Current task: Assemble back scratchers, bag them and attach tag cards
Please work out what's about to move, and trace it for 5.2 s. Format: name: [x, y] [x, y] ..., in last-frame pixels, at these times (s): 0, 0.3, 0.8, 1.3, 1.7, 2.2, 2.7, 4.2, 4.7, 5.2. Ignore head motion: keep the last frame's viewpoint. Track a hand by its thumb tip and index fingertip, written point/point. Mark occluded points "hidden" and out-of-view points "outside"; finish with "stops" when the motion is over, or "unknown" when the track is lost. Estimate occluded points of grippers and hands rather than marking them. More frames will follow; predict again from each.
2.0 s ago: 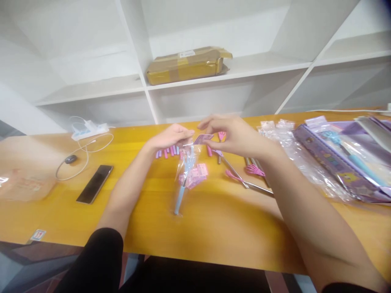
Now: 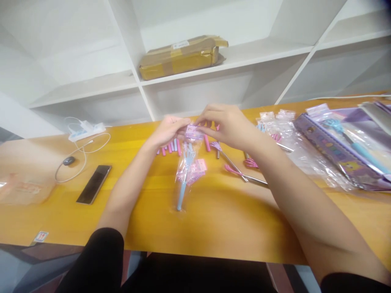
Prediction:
blue back scratcher in clear bag: [185, 171] [185, 170] [184, 170] [191, 166] [189, 168] [192, 165] [192, 164] [253, 111] [356, 135] [342, 130]
purple tag card: [194, 132] [193, 136] [193, 138] [197, 131] [194, 133] [195, 129] [195, 128] [268, 68] [317, 113] [315, 111]
left hand: [194, 120]/[192, 131] [192, 119]/[193, 129] [193, 119]/[197, 128] [200, 143]/[206, 130] [200, 145]/[203, 137] [200, 134]/[202, 133] [199, 132]/[195, 135] [162, 120]/[164, 123] [155, 125]/[155, 127] [155, 127]/[155, 128]
right hand: [197, 129]/[195, 128] [197, 131]/[194, 133] [198, 125]/[200, 117] [201, 122]/[205, 124] [198, 136]/[201, 136] [197, 133]/[206, 133] [193, 136]/[202, 137] [248, 123]/[243, 121] [348, 134]/[343, 135] [340, 140]/[354, 131]

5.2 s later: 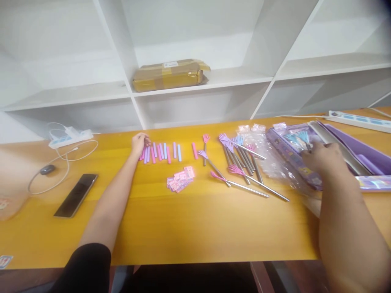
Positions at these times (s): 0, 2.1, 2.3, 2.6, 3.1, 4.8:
blue back scratcher in clear bag: [299, 143] [303, 151] stops
blue-claw telescopic back scratcher: [246, 155] [247, 156] [250, 143] [255, 126] [268, 108] [258, 100]
light blue handle grip: [165, 151] [165, 151] [165, 151] [165, 151] hidden [182, 137]
purple-claw telescopic back scratcher: [249, 150] [249, 150] [252, 142] [235, 152] stops
right hand: [299, 151]/[308, 144] [234, 142]/[238, 140] [246, 129]/[251, 129] [266, 112]/[270, 113] [279, 89]/[284, 98] [289, 98]/[295, 92]

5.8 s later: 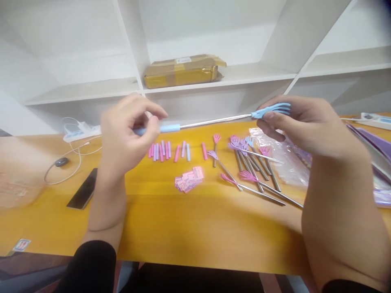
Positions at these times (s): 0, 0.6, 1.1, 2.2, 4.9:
blue-claw telescopic back scratcher: [235, 118] [237, 117] [235, 116] [215, 133] [247, 95]
light blue handle grip: [160, 129] [163, 127] [161, 126] [171, 137] [107, 102]
left hand: [154, 118]/[165, 121] [153, 110]/[161, 121] [148, 103]/[157, 120] [155, 117]/[165, 134] [112, 101]/[106, 102]

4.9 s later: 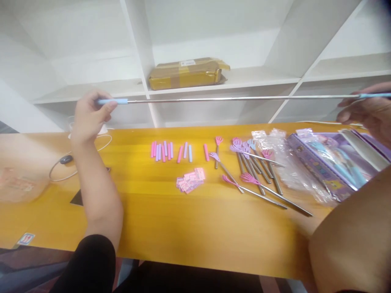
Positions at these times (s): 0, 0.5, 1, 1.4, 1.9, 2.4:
blue-claw telescopic back scratcher: [250, 98] [256, 89] [239, 105] [220, 126] [219, 127] [215, 131]
light blue handle grip: [113, 102] [106, 98] [170, 112] [195, 127] [193, 127] [194, 132]
left hand: [118, 101]/[112, 102] [113, 98]/[109, 99] [174, 113]/[166, 122] [197, 128]/[186, 135] [196, 128]/[187, 132] [192, 138]/[187, 135]

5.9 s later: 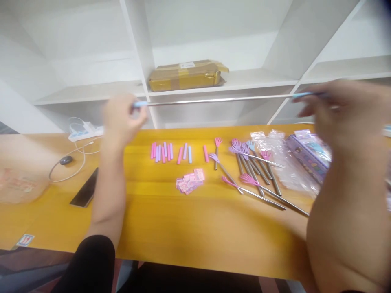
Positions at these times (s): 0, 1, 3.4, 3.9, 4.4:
blue-claw telescopic back scratcher: [232, 98] [212, 130] [257, 99] [210, 133] [213, 138]
light blue handle grip: [139, 104] [189, 127] [119, 111] [184, 134] [188, 138]
left hand: [147, 107]/[139, 114] [188, 130]/[183, 132] [118, 114]/[114, 119] [172, 134]/[171, 143] [166, 141]/[169, 147]

